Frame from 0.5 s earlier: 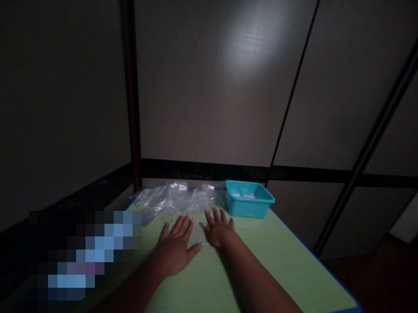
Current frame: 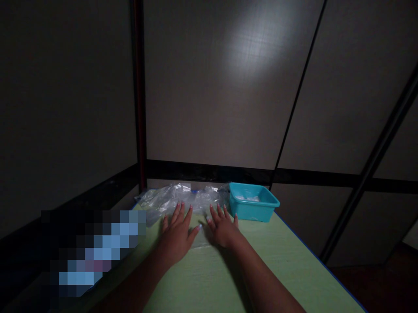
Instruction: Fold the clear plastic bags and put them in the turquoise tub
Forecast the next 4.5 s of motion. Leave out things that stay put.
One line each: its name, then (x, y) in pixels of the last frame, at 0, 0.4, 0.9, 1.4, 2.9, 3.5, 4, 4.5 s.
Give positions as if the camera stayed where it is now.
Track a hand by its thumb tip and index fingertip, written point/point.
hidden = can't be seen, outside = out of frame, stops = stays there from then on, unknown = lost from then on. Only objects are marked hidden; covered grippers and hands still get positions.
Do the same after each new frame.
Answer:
left hand: (198, 229)/(193, 209) (207, 256)/(213, 236) (182, 222)/(178, 219) (183, 226)/(178, 221) (211, 249)/(209, 222) (201, 240)/(195, 221) (201, 237)/(205, 223) (205, 244)/(207, 242)
right hand: (207, 219)/(211, 207) (217, 212)/(214, 221) (214, 223)/(216, 223) (216, 218)/(221, 219) (212, 214)/(211, 205) (206, 222)/(204, 210) (227, 220)/(229, 223) (229, 224)/(233, 219)

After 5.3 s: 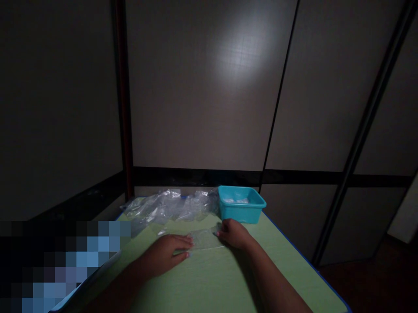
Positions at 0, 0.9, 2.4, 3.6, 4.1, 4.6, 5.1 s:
clear plastic bag: (195, 241) (197, 240) (197, 235) (190, 243) (187, 251) stops
left hand: (189, 256)/(196, 246) (189, 265)/(198, 244) (200, 276)/(208, 246) (175, 213)/(183, 232) (182, 243)/(181, 235) (175, 255)/(180, 241) (172, 250)/(177, 236)
right hand: (218, 234)/(223, 234) (223, 224)/(225, 227) (209, 221)/(204, 216) (206, 242)/(199, 221) (208, 251)/(195, 224) (209, 251)/(193, 226) (208, 251)/(191, 228)

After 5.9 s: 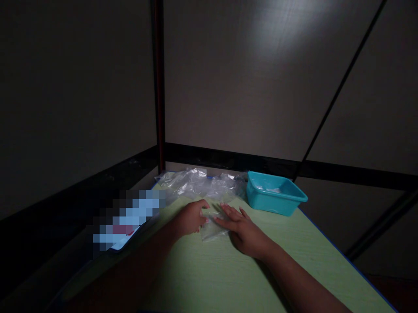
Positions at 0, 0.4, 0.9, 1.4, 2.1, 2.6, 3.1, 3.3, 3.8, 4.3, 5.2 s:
clear plastic bag: (216, 228) (216, 227) (217, 224) (220, 226) (222, 226) (223, 225) (223, 225) (224, 225) (223, 226) (224, 225) (221, 221)
left hand: (207, 220)/(210, 210) (207, 219)/(210, 210) (220, 234)/(222, 207) unknown
right hand: (238, 234)/(215, 217) (238, 238)/(213, 224) (236, 236)/(214, 224) (241, 235)/(222, 215) (231, 230)/(223, 211) (232, 230)/(225, 211) (235, 224)/(236, 207) (235, 221)/(235, 204) (227, 229)/(226, 210) (226, 233)/(226, 212) unknown

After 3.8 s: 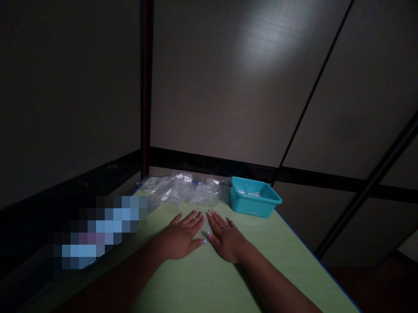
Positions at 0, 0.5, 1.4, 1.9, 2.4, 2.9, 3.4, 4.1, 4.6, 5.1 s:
left hand: (204, 241)/(207, 218) (220, 257)/(227, 225) (222, 254)/(216, 227) (216, 240)/(209, 213) (219, 250)/(214, 222) (219, 240)/(218, 214) (220, 242)/(215, 218) (218, 239)/(217, 217) (208, 229)/(198, 212) (213, 236)/(216, 205)

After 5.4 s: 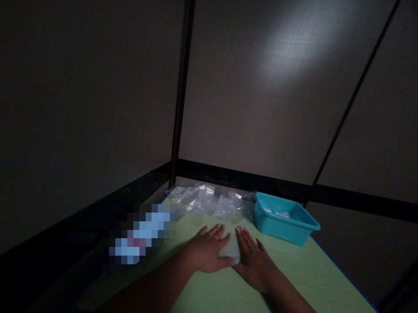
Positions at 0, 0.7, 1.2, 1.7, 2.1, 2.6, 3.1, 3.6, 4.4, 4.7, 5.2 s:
clear plastic bag: (228, 245) (233, 248) (236, 250) (236, 251) (233, 247) (240, 239) (237, 246) (238, 254) (236, 256) (236, 258) (233, 260)
left hand: (234, 263)/(233, 235) (226, 249)/(229, 230) (233, 268)/(242, 256) (231, 265)/(242, 250) (237, 271)/(239, 235) (234, 246)/(240, 246) (231, 236)/(235, 236) (230, 242)/(232, 233) (227, 256)/(234, 237) (228, 256)/(237, 243) (224, 250)/(229, 231)
right hand: (232, 260)/(237, 231) (244, 240)/(244, 220) (268, 222)/(260, 225) (265, 222)/(255, 227) (252, 230)/(243, 234) (258, 228)/(251, 228) (254, 232)/(257, 238) (249, 241)/(252, 242) (252, 246)/(249, 235) (249, 255)/(243, 244) (239, 257)/(235, 250)

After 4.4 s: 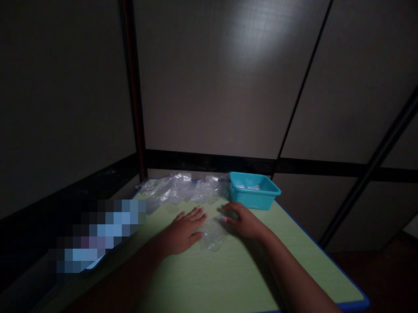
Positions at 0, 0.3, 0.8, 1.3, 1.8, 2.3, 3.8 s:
left hand: (203, 235)/(209, 216) (203, 234)/(212, 221) (200, 230)/(205, 212) (199, 235)/(205, 214) (203, 224)/(206, 224) (210, 234)/(209, 234) (210, 225)/(209, 227)
right hand: (226, 220)/(223, 211) (222, 228)/(217, 221) (213, 233)/(210, 227) (206, 231)/(209, 228) (208, 222)/(211, 224) (212, 215)/(213, 218) (219, 235)/(222, 223)

